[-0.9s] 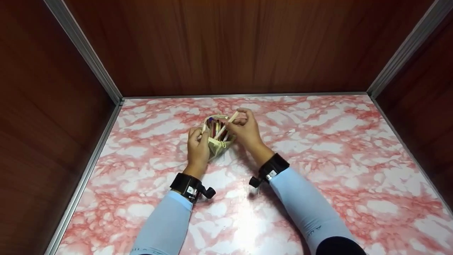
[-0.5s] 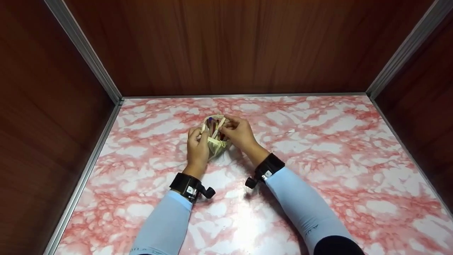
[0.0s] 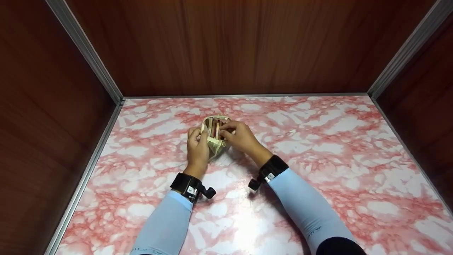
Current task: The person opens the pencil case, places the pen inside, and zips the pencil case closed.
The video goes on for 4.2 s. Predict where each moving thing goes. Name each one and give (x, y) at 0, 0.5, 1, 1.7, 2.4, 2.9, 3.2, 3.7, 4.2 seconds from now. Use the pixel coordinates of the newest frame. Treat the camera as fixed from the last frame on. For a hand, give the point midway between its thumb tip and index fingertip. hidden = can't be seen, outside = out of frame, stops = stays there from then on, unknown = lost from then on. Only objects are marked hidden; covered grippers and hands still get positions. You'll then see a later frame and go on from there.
pale yellow zippered pencil case: (215, 137) (215, 136) (217, 135) (222, 128) (221, 128) (219, 125) (225, 124) (232, 122) (235, 123)
left hand: (213, 129) (212, 129) (212, 129) (227, 140) (227, 138) (225, 138) (224, 139) stops
right hand: (225, 129) (227, 138) (226, 141) (232, 128) (230, 128) (227, 120) (235, 110) (252, 95) (254, 93)

